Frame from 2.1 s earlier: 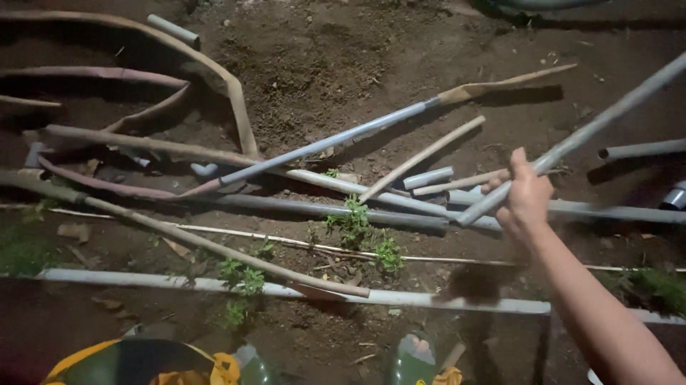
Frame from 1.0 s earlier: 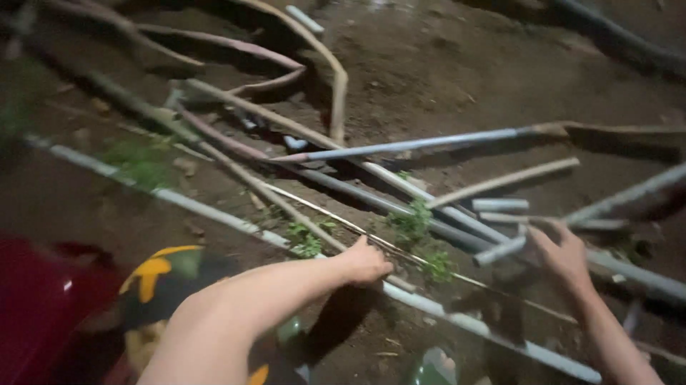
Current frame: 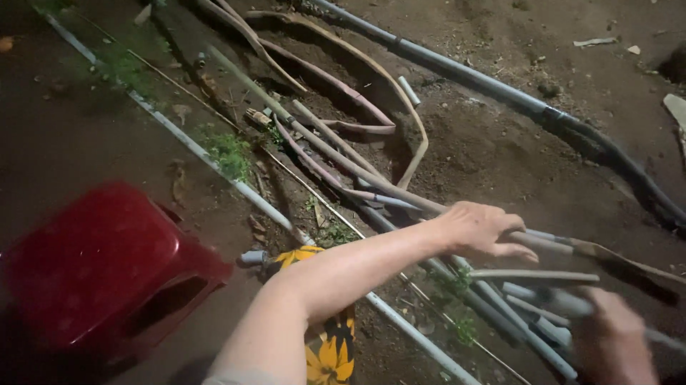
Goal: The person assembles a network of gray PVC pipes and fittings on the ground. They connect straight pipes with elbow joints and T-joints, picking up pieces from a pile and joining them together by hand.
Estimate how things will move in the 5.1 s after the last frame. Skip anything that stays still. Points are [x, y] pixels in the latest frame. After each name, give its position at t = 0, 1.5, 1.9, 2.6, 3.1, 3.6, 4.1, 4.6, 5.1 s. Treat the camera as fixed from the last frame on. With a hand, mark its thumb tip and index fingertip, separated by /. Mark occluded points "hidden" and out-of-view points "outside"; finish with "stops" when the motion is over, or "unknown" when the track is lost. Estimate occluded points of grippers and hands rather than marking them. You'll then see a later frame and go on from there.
long gray PVC pipe with elbow end: [665, 340] [536, 304] [553, 309] outside outside outside outside outside outside
long brown flexible hose: [338, 158] [308, 169] [328, 179] [404, 180] [418, 176] [420, 171] [423, 173] [421, 177] [417, 182]
left hand: [533, 258]/[527, 232] [512, 285]/[509, 279] [497, 269]/[494, 259] [484, 262]/[485, 256] [486, 268]/[484, 263] [487, 267]/[485, 261] [485, 269]/[483, 265] [487, 265]/[487, 262] [481, 274]/[476, 269]
right hand: [573, 328]/[581, 290] [561, 319]/[548, 304] [579, 326]/[573, 338] [593, 321]/[593, 334] [586, 319]/[582, 324] [583, 318]/[584, 328] [579, 325]/[592, 321] [581, 329]/[589, 330] [572, 340]/[578, 347]

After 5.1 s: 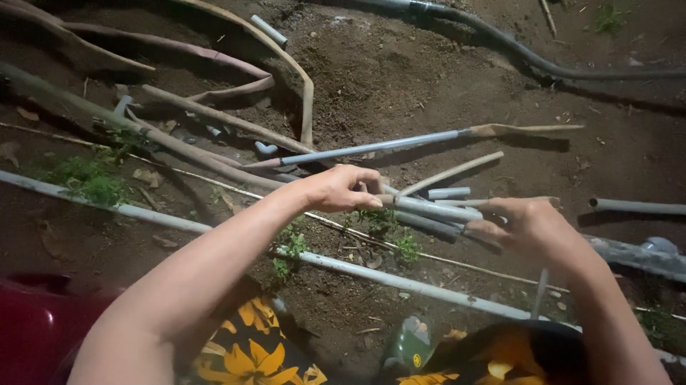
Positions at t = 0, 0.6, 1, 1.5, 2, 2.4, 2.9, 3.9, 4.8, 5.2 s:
long gray PVC pipe with elbow end: [620, 251] [595, 244] [591, 248] [584, 251] [579, 257] [581, 266] [579, 262] [571, 253] [583, 254] [569, 251]
long brown flexible hose: [193, 155] [197, 161] [191, 159] [187, 159] [184, 169] [185, 170] [183, 165] [186, 167] [183, 154] [170, 164]
left hand: [379, 204]/[375, 200] [371, 231]/[368, 223] [366, 212]/[370, 214] [370, 223]/[365, 223] [372, 231]/[365, 229] [369, 210]/[365, 215] [367, 210]/[368, 210] [366, 224]/[363, 225] [356, 203]/[355, 201] [332, 205]/[329, 193]
right hand: [470, 230]/[479, 233] [461, 246]/[477, 233] [451, 240]/[468, 226] [447, 245]/[475, 240] [448, 248]/[466, 238] [445, 242]/[476, 244] [446, 238]/[467, 238] [438, 244]/[466, 240] [451, 234]/[481, 230] [442, 236]/[465, 231]

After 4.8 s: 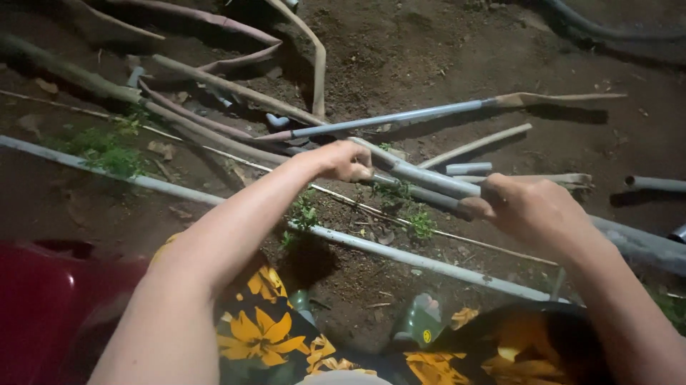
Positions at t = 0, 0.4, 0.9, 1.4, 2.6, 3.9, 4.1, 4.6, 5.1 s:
long gray PVC pipe with elbow end: [616, 233] [598, 233] [574, 223] [562, 212] [562, 136] [513, 117] stops
long brown flexible hose: [193, 126] [182, 136] [198, 150] stops
long gray PVC pipe with brown-stained end: [332, 130] [332, 130] [332, 130] [332, 130] [332, 130] [333, 135] [342, 135] [400, 150] [455, 99]
left hand: [368, 177]/[367, 175] [343, 179]/[340, 167] [390, 224]/[384, 220] [409, 253]/[400, 256] [377, 265]/[373, 271] [377, 236]/[378, 240] [377, 242]/[378, 240] [377, 237]/[385, 223] [378, 234]/[393, 207]
right hand: [468, 209]/[502, 205] [458, 211]/[484, 206] [438, 225]/[450, 230] [451, 243]/[457, 247] [417, 160]/[422, 152] [449, 191]/[448, 183] [445, 195]/[448, 184] [471, 173]/[485, 173] [559, 122]/[582, 115]

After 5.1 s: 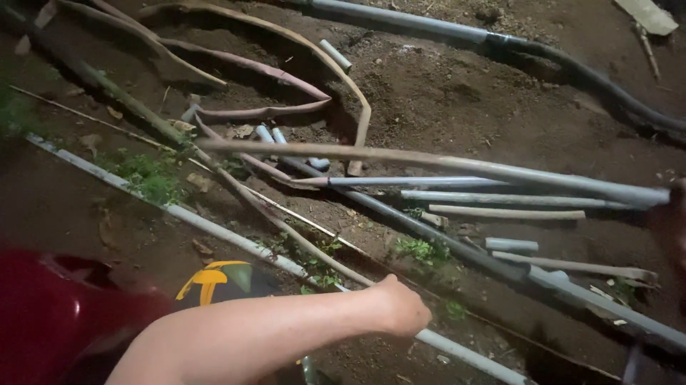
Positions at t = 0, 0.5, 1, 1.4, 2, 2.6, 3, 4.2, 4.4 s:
long brown flexible hose: [230, 184] [230, 184] [230, 184] [230, 184] [240, 185] [240, 171] stops
long gray PVC pipe with brown-stained end: [504, 172] [683, 187] [643, 248] [607, 261] [587, 298] [601, 324] [606, 317] [603, 322] [602, 316]
left hand: [414, 316]/[433, 285] [425, 317]/[455, 275] [417, 253]/[448, 223] [417, 270]/[421, 244] [381, 313]/[392, 269] [382, 246]/[378, 235] [396, 233]/[395, 228] [384, 251]/[382, 238] [385, 252]/[384, 237]
right hand: [625, 212]/[656, 209] [597, 179]/[605, 213] [564, 225]/[548, 237] [511, 258]/[513, 269] [477, 303]/[472, 274] [516, 302]/[517, 277] [521, 292]/[527, 281] [514, 304]/[516, 283] [510, 305]/[510, 274]

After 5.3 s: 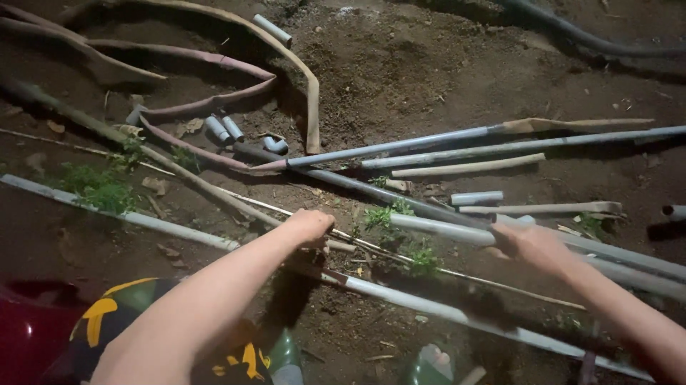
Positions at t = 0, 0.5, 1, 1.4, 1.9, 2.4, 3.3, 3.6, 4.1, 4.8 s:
long gray PVC pipe with elbow end: [527, 145] [527, 145] [527, 145] [527, 145] [533, 139] [332, 53] [257, 151] [258, 147] [263, 146] [233, 165]
long brown flexible hose: [193, 179] [225, 184] stops
long gray PVC pipe with brown-stained end: [579, 263] [583, 282] [594, 283] [597, 294] [574, 242] [577, 243] [560, 238] stops
left hand: [320, 236]/[323, 231] [330, 234]/[332, 225] [373, 180]/[372, 173] [378, 174]/[380, 159] [386, 179]/[372, 173] [355, 177]/[358, 176] [374, 189]/[366, 186] [375, 184]/[365, 188] [383, 183]/[372, 184] [395, 205]/[376, 218]
right hand: [494, 251]/[499, 240] [483, 267]/[489, 254] [488, 277]/[484, 257] [473, 288]/[462, 265] [478, 229]/[474, 222] [481, 236]/[477, 216] [483, 230]/[482, 212] [488, 226]/[489, 210] [487, 228]/[490, 205] [493, 243]/[491, 226]

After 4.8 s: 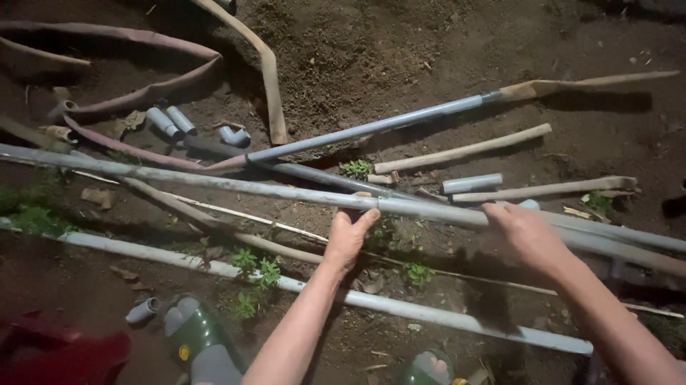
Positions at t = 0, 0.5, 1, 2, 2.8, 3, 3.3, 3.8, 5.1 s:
long gray PVC pipe with elbow end: [177, 178] [183, 170] [174, 157] [185, 152] [199, 156] stops
long gray PVC pipe with brown-stained end: [573, 240] [566, 242] [569, 244] [597, 260] [627, 275] [626, 263] [639, 226] [587, 219] [589, 228]
short gray PVC pipe piece: [473, 183] [473, 183] [473, 183] [473, 183] [473, 181] [459, 174] [406, 126] [355, 199] [364, 204]
left hand: [376, 211]/[355, 227] [340, 209]/[335, 201] [339, 194]/[333, 198] [337, 185]/[324, 172] [452, 180]/[451, 180] [444, 191]/[439, 181] [421, 166]/[416, 155] [384, 206]/[378, 194] [379, 212]/[371, 216]
right hand: [492, 245]/[490, 226] [476, 237]/[472, 220] [485, 246]/[480, 219] [508, 251]/[505, 238] [503, 257]/[485, 245] [500, 257]/[484, 248] [546, 224]/[538, 216] [505, 231]/[498, 198] [510, 230]/[502, 209]

